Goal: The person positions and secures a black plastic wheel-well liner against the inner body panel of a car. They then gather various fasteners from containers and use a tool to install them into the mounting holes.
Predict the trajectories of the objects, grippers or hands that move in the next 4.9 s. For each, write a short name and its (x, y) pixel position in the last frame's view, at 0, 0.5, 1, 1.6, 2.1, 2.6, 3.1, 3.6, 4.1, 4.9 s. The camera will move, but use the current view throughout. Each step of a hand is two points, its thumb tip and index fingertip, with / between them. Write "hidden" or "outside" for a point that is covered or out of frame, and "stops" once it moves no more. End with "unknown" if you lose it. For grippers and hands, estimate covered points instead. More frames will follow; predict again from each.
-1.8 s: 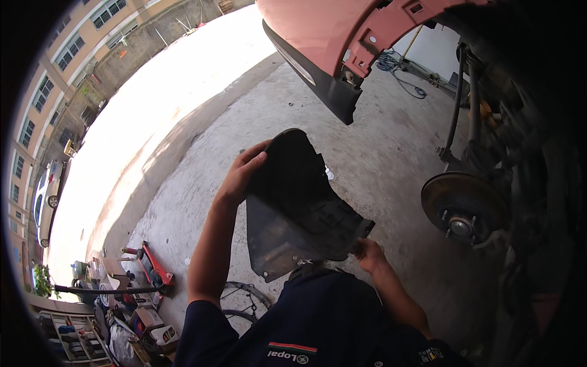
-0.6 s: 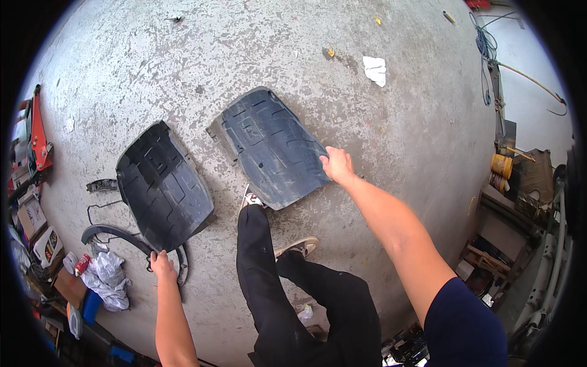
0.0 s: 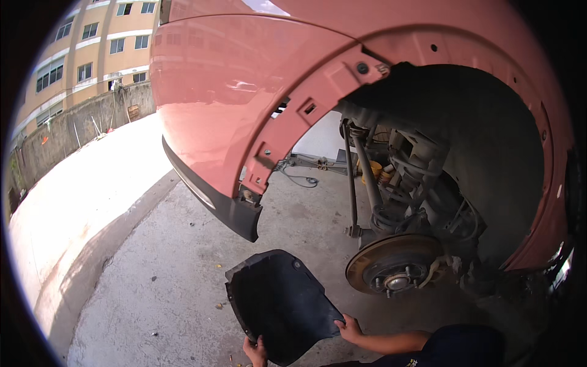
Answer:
dusty black plastic wheel-well liner: (280, 306) (260, 251) (291, 174) (276, 159) (276, 160) (281, 164) (274, 167) (298, 159) (298, 162) (238, 164)
left hand: (261, 337)/(254, 335) (252, 331)/(240, 325) (285, 253)/(259, 238) (275, 222)/(262, 212) (267, 205)/(262, 200) (257, 193)/(254, 186) (251, 193)/(243, 195) (341, 99)/(334, 58) (341, 102)/(345, 76) (326, 76)/(319, 52)
right hand: (333, 322)/(337, 321) (308, 336)/(301, 318) (368, 173)/(371, 163) (350, 135)/(347, 146) (342, 135)/(340, 145) (349, 130)/(345, 125) (351, 93)/(353, 80) (381, 95)/(382, 59) (359, 96)/(357, 71) (353, 72)/(368, 61)

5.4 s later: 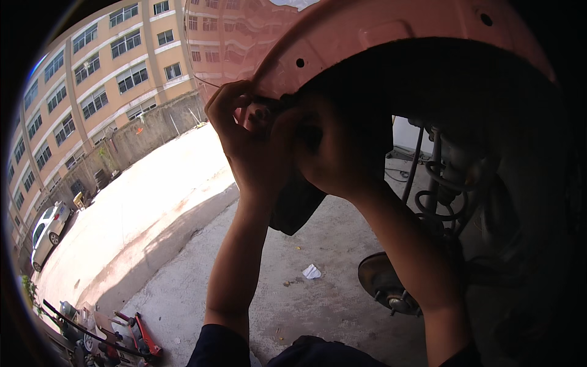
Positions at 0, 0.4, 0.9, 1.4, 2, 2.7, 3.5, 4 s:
dusty black plastic wheel-well liner: (312, 156) (298, 170) (312, 161) (309, 161) (315, 157) (314, 140) (314, 152) (319, 149)
left hand: (282, 110)/(242, 82) (281, 172)/(264, 159) (302, 204)/(295, 192) (292, 199)/(289, 191) (283, 182)/(263, 160) (280, 172)/(263, 155) (288, 165)/(251, 146) (285, 115)/(233, 74)
right hand: (287, 140)/(286, 109) (287, 141)/(311, 93) (300, 159)/(328, 102) (287, 147)/(318, 72) (375, 130)/(385, 134) (381, 136)/(387, 146) (334, 118)/(357, 95) (293, 95)/(306, 62)

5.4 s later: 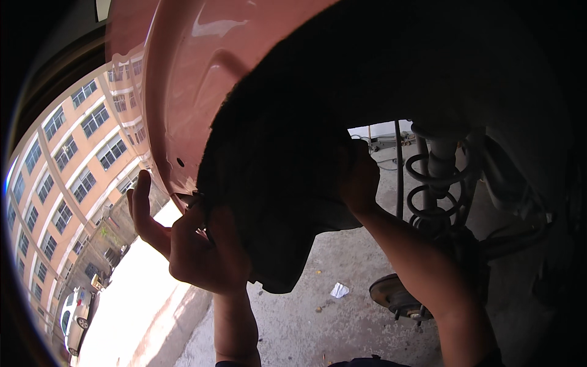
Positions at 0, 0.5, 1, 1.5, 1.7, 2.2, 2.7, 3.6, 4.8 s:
dusty black plastic wheel-well liner: (280, 193) (289, 204) (288, 211) (248, 232) (247, 235) (277, 196) (279, 186) (267, 219) hidden
left hand: (214, 201)/(204, 199) (231, 184)/(167, 174) (238, 217)/(185, 224) (248, 218)/(185, 211) (246, 222)/(186, 204) (232, 220)/(167, 185) (223, 228)/(161, 168) (227, 222)/(200, 185) (320, 306)/(325, 305)
right hand: (341, 150)/(351, 146) (348, 149)/(356, 151) (346, 153)/(354, 149) (224, 217)/(227, 165) (222, 205)/(229, 171) (236, 253)/(248, 203) (212, 242)/(226, 215) (257, 272)/(274, 242) (248, 272)/(272, 241)

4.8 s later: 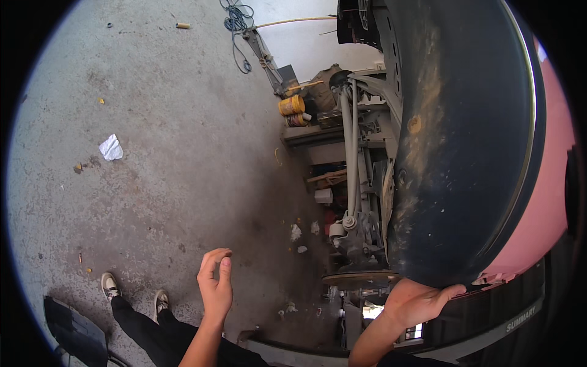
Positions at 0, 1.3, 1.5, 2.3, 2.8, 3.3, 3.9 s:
dusty black plastic wheel-well liner: hidden (393, 227) (391, 229) (424, 200) (404, 193) (407, 215) (410, 240)
left hand: (234, 258)/(235, 256) (390, 203)/(375, 185) (400, 195)/(389, 183) (390, 151)/(396, 177) (374, 193)/(417, 195) (360, 154)/(376, 151) (348, 169)/(343, 148)
right hand: (464, 290)/(461, 254) (465, 287)/(464, 252) (463, 287)/(462, 252) (467, 284)/(465, 255) (467, 287)/(468, 256) (460, 294)/(464, 265) (440, 277)/(433, 234)

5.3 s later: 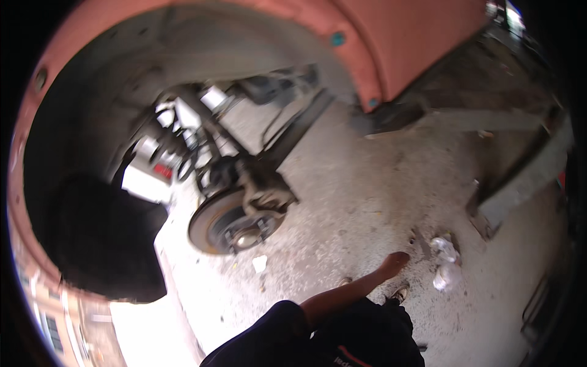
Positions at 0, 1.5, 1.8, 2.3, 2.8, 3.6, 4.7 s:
dusty black plastic wheel-well liner: (108, 240) (134, 246) (137, 251) (137, 249) (127, 261) hidden hidden
left hand: (402, 258)/(403, 257) (164, 300)/(141, 322) (151, 304)/(132, 327) (130, 310)/(115, 323) (261, 303)/(256, 305) (379, 275)/(369, 280) (552, 162)/(548, 165)
right hand: (426, 330)/(425, 329) (157, 279)/(160, 267) (160, 288)/(164, 288) (165, 288)/(165, 287) (343, 282)/(344, 278) (450, 342)/(449, 343) (546, 269)/(545, 269)

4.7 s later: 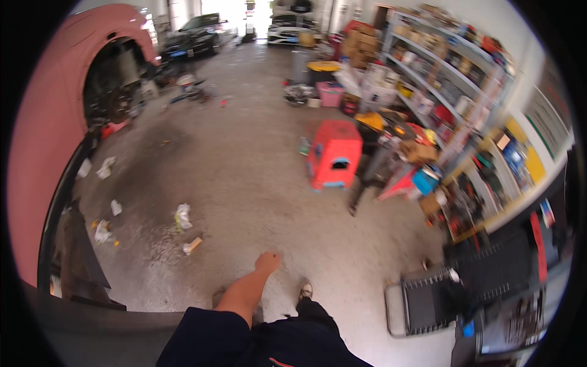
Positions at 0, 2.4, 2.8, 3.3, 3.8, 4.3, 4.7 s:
left hand: (277, 259)/(272, 265) (159, 116)/(158, 119) (143, 120)/(143, 122) (112, 97)/(113, 98) (126, 109)/(125, 110) (128, 114)/(128, 114) (131, 112)/(131, 112)
right hand: (356, 361)/(356, 358) (194, 82)/(194, 82) (152, 76)/(153, 77) (163, 88)/(164, 88) (135, 104)/(135, 104) (133, 105)/(132, 105) (137, 100)/(137, 102)

